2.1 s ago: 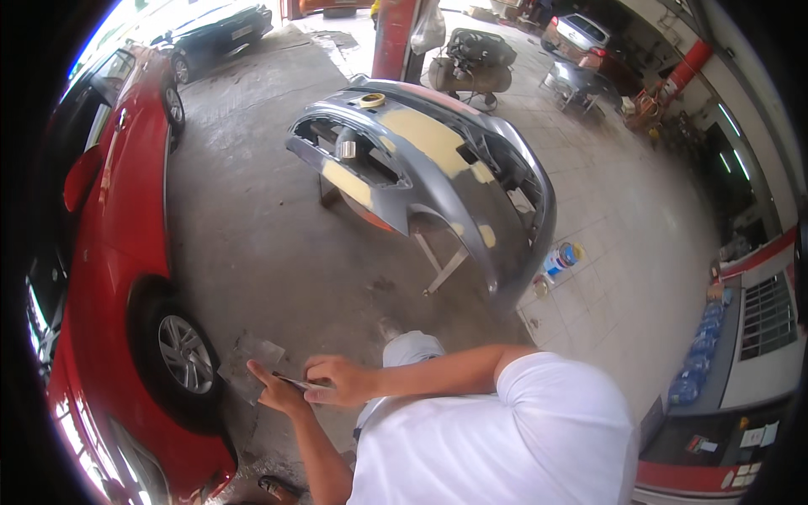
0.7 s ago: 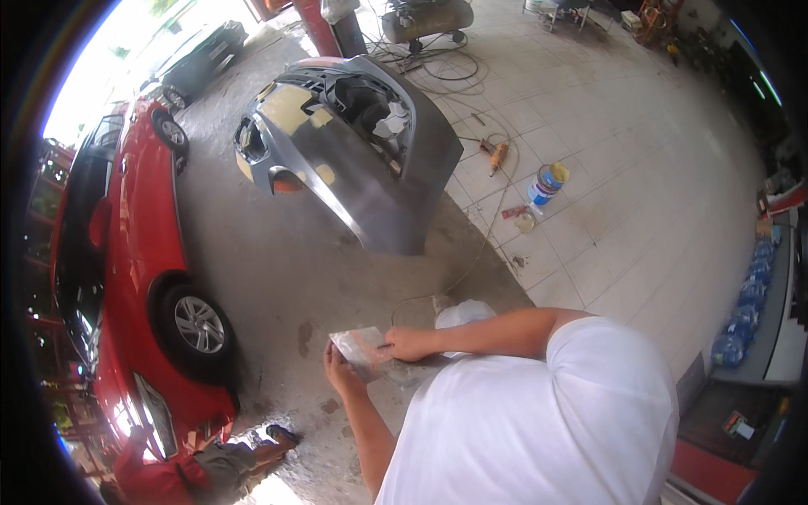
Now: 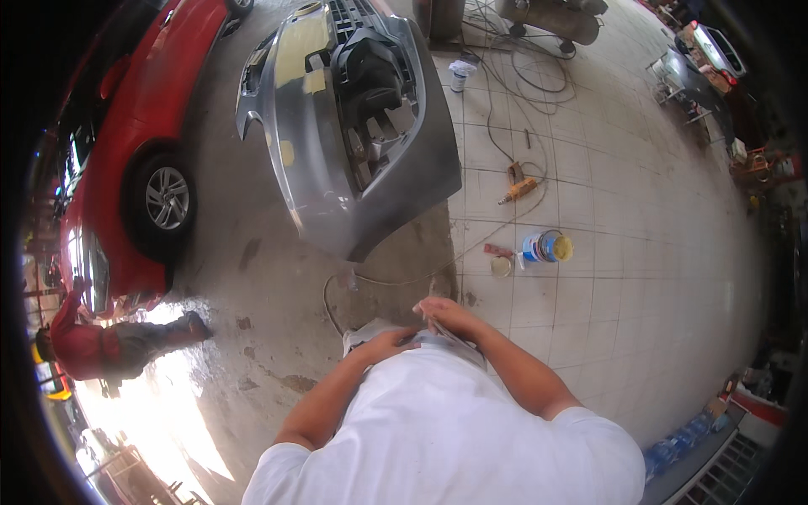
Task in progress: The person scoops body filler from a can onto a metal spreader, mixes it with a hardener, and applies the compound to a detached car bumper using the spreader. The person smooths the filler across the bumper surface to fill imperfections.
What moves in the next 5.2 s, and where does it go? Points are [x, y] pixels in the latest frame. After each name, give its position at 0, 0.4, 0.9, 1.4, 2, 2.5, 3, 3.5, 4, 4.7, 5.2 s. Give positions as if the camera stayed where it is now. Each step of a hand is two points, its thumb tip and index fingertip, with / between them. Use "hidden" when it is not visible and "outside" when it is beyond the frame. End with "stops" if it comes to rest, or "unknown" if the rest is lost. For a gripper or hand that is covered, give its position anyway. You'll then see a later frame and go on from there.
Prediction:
small metal spreader: [444, 331] [478, 257] [524, 283] [501, 287] [514, 267] [512, 283] [502, 288] [502, 277] [505, 288] [476, 311] [419, 361]
left hand: [417, 346]/[417, 332] [371, 269]/[374, 245] [320, 74]/[306, 58] [326, 25]/[309, 23] [315, 63]/[296, 51] [327, 41]/[313, 34] [332, 32]/[313, 29] [317, 73]/[296, 58] [343, 39]/[327, 33] [288, 370]/[297, 371] [360, 283]/[348, 282]
right hand: [419, 305]/[416, 316] [472, 233]/[464, 244] [518, 259]/[514, 268] [497, 262]/[500, 269] [507, 244]/[511, 250] [508, 259]/[513, 266] [499, 261]/[505, 268] [496, 252]/[503, 258] [501, 262]/[502, 273] [464, 292]/[462, 303] [417, 357]/[416, 358]

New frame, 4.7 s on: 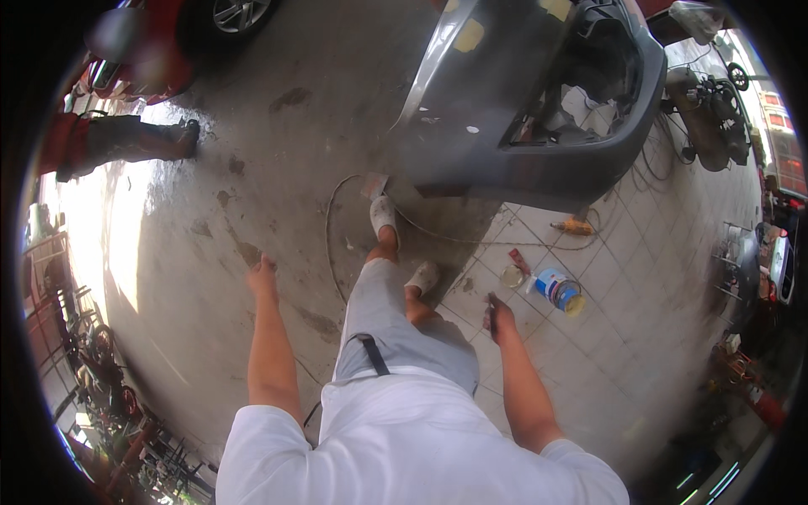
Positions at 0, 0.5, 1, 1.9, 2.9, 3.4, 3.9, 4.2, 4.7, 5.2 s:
large rust-stained metal spreader: [374, 186] [374, 186] [362, 214] [362, 329] [315, 274] [410, 296] [495, 346] [500, 352] [501, 357] [535, 330]
small metal spreader: [491, 317] [409, 327] [400, 330] [404, 285] [458, 362] [554, 366] [575, 324] [576, 313] [566, 303] [579, 319]
left hand: [263, 254]/[271, 258] [383, 199]/[371, 190] [369, 215]/[363, 218] [386, 334]/[389, 301] [328, 277]/[326, 257] [405, 289]/[398, 282] [492, 345]/[474, 340] [498, 357]/[479, 345] [498, 362]/[481, 354] [526, 333]/[513, 324]
right hand: [493, 292]/[483, 300] [410, 323]/[403, 318] [400, 326]/[406, 321] [405, 295]/[422, 252] [463, 361]/[464, 349] [547, 375]/[556, 367] [576, 326]/[582, 321] [575, 315]/[579, 311] [568, 303]/[572, 300] [580, 320]/[582, 317]

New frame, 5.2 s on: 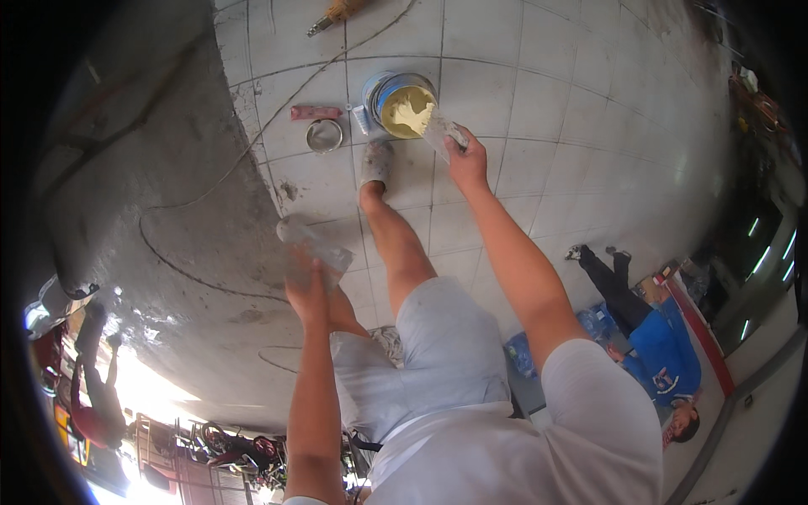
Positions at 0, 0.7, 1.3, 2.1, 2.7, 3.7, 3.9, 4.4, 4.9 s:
large rust-stained metal spreader: [316, 256] [413, 148] [191, 503] outside outside outside [162, 503] outside [167, 485]
small metal spreader: [442, 136] [492, 217] outside outside [116, 459] [138, 460] [144, 489] outside [148, 491]
left hand: [317, 260]/[300, 254] [397, 147]/[388, 121] outside/[156, 488] outside outside outside/[153, 504] outside/[158, 501] outside/[163, 502] [170, 489]/[163, 483]
right hand: [443, 137]/[449, 126] [510, 252]/[512, 232] [279, 499]/outside outside [110, 459]/[108, 460] [134, 468]/[130, 451] [138, 490]/[118, 478] [158, 502]/[148, 501] [143, 489]/[144, 484]

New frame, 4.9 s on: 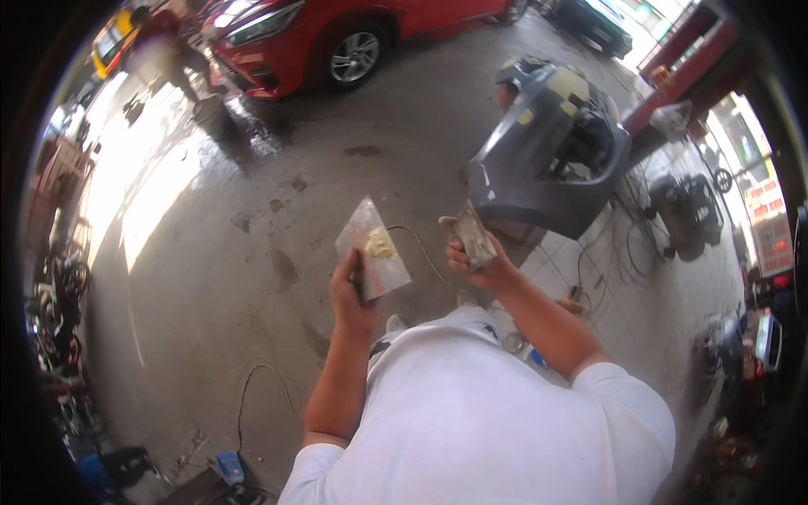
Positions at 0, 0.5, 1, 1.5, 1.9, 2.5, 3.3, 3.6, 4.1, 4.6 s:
large rust-stained metal spreader: [372, 250] [453, 297] [447, 340] [452, 363] [463, 363] [473, 366] [466, 371] [462, 363] [484, 352] [385, 275]
small metal spreader: [473, 236] [471, 285] [452, 333] [453, 358] [466, 360] [478, 366] [471, 371] [465, 361] [497, 340] [393, 251]
round metal can lid: [514, 342] [514, 342] [514, 342] [512, 337] [529, 342] [571, 352] stops
white hardener tube: hidden [529, 347] [529, 347] [529, 347] [529, 347] [529, 347] [529, 347] [526, 351] [533, 348] [506, 314]
left hand: [347, 250]/[356, 241] [435, 289]/[445, 293] [444, 332]/[443, 332] [449, 354]/[451, 356] [461, 353]/[462, 356] [471, 356]/[470, 361] [464, 360]/[462, 364] [459, 353]/[458, 357] [472, 348]/[477, 349] [364, 271]/[371, 266]
right hand: [457, 224]/[440, 225] [459, 304]/[452, 302] [511, 378]/[509, 378] [513, 342]/[517, 342] [519, 352]/[524, 349] [557, 367]/[562, 363] [518, 363]/[522, 354] [517, 357]/[520, 351] [525, 351]/[532, 351] [495, 322]/[498, 310]

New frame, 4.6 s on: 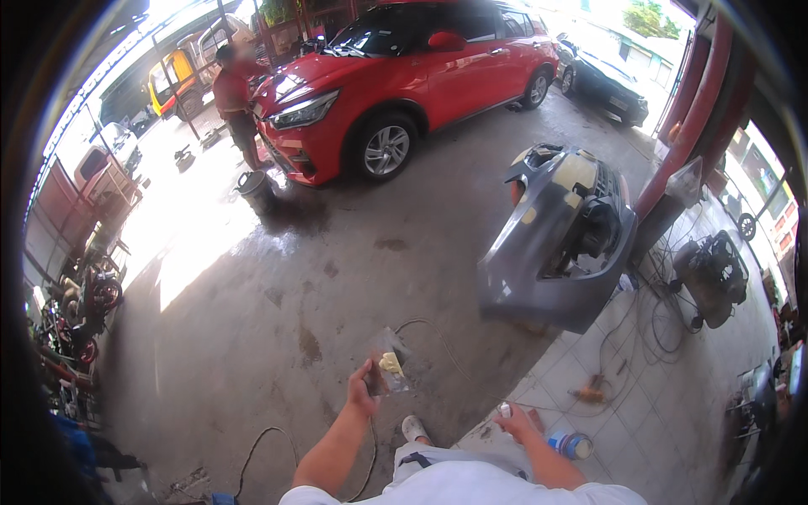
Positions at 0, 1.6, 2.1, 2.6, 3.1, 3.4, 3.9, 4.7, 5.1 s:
large rust-stained metal spreader: [386, 366] [458, 361] [474, 379] [557, 366] [575, 368] [566, 371] [540, 381] [565, 392] [585, 382]
small metal spreader: [396, 346] [471, 342] [485, 359] hidden hidden hidden hidden hidden [600, 374]
white hardener tube: [506, 412] [560, 422] [575, 358] [610, 336] [611, 345] [595, 345] [567, 356] [594, 384] [580, 456]
left hand: [368, 360]/[375, 357] [443, 358]/[451, 350] [455, 379]/[461, 376] [546, 355]/[545, 354] [565, 359]/[559, 359] [557, 360]/[558, 362] [533, 368]/[538, 371] [565, 375]/[562, 380] [583, 367]/[584, 369]
right hand: [495, 419]/[500, 407] [556, 421]/[552, 420] [573, 364]/[566, 354] [607, 347]/[599, 336] [614, 346]/[611, 340] [605, 347]/[601, 342] [587, 358]/[583, 358] [604, 393]/[604, 391] [577, 453]/[577, 454]

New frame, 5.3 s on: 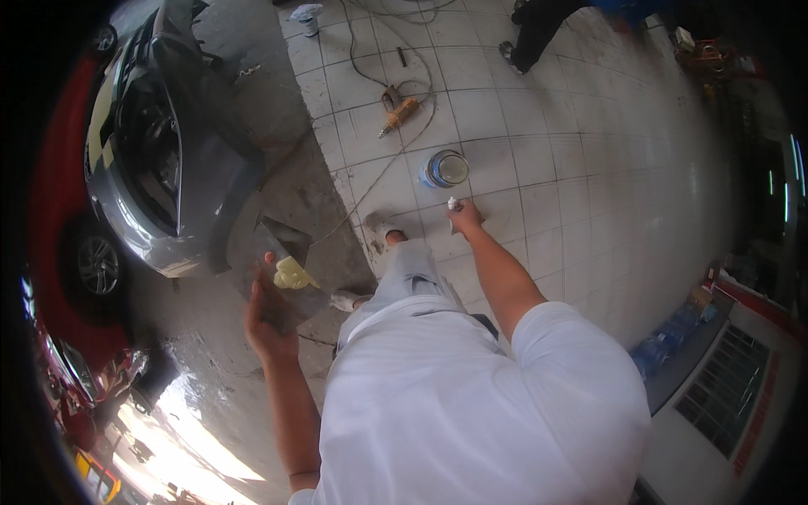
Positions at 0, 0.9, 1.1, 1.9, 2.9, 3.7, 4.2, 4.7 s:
large rust-stained metal spreader: [278, 275] [337, 255] [315, 270] [212, 388] [198, 430] [199, 430] [203, 439] [222, 414]
small metal spreader: [288, 240] [349, 231] [323, 235] [228, 307] [258, 386] [242, 380] [233, 431] [237, 391]
white hardener tube: [453, 208] [448, 169] [448, 169] hidden hidden hidden hidden hidden
left hand: [253, 284]/[264, 256] [315, 260]/[326, 244] [293, 276]/[298, 251] [209, 406]/[197, 380] [202, 439]/[189, 431] [202, 438]/[193, 431] [200, 451]/[190, 439] [229, 427]/[220, 418]
right hand: [449, 212]/[458, 207] [411, 192]/[416, 183] [365, 249]/[332, 235] [241, 308]/[215, 311] [291, 382]/[270, 420] [271, 370]/[252, 413] [265, 416]/[252, 469] [272, 387]/[256, 422]

